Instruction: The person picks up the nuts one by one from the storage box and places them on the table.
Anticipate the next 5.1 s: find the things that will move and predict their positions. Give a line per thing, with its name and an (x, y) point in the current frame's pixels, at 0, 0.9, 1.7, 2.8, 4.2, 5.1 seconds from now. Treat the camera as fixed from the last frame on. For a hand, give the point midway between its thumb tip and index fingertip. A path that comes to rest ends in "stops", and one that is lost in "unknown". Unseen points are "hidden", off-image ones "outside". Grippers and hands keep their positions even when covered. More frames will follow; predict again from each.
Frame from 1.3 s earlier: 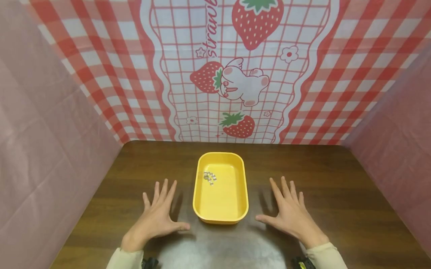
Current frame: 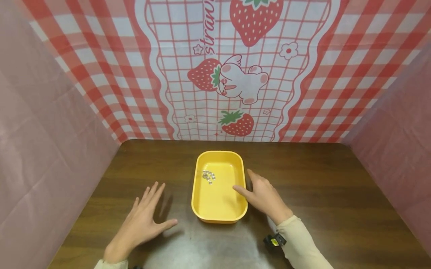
yellow plastic storage box: (220, 187) (220, 186) (228, 187) (241, 178) (242, 178) (238, 178)
right hand: (245, 176) (244, 178) (254, 181) (266, 173) (264, 174) (262, 174)

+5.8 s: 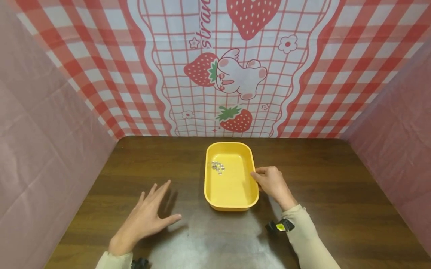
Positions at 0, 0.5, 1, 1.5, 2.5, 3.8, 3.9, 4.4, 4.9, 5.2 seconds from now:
left hand: (180, 197) (182, 196) (180, 194) (183, 185) (203, 173) (208, 173) unknown
right hand: (255, 172) (256, 171) (255, 171) (255, 172) (254, 173) (251, 178) stops

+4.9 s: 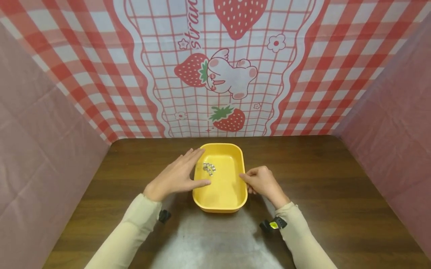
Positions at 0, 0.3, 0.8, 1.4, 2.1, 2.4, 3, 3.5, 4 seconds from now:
left hand: (211, 164) (218, 165) (225, 161) (228, 160) (230, 158) (231, 157) (230, 163) (228, 163) (217, 163)

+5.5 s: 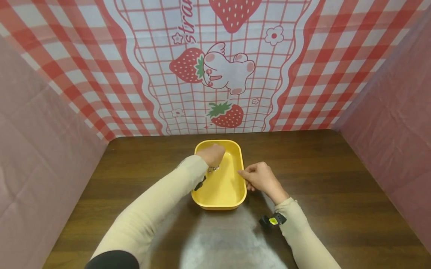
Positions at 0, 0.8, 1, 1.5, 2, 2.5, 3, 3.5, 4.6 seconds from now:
small silver metal nut: hidden hidden hidden hidden (222, 167) (216, 163) (209, 156) (201, 152) (185, 153)
left hand: (221, 162) (226, 165) (227, 165) (228, 162) (226, 162) (220, 161) (213, 157) (204, 153) (188, 155)

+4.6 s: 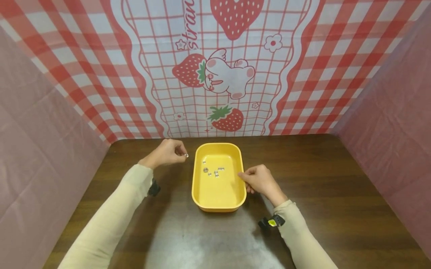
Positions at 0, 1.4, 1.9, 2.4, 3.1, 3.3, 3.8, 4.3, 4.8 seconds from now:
small silver metal nut: (187, 155) (180, 167) (179, 170) stops
left hand: (189, 157) (184, 168) (182, 170) (182, 172) (182, 171) (183, 169) (185, 159) unknown

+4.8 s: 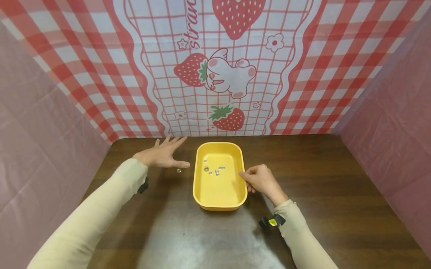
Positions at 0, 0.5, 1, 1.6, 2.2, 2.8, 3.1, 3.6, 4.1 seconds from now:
left hand: (192, 150) (214, 146) (233, 152) (230, 160) (229, 170) (233, 170) (234, 168) (240, 170) (236, 169)

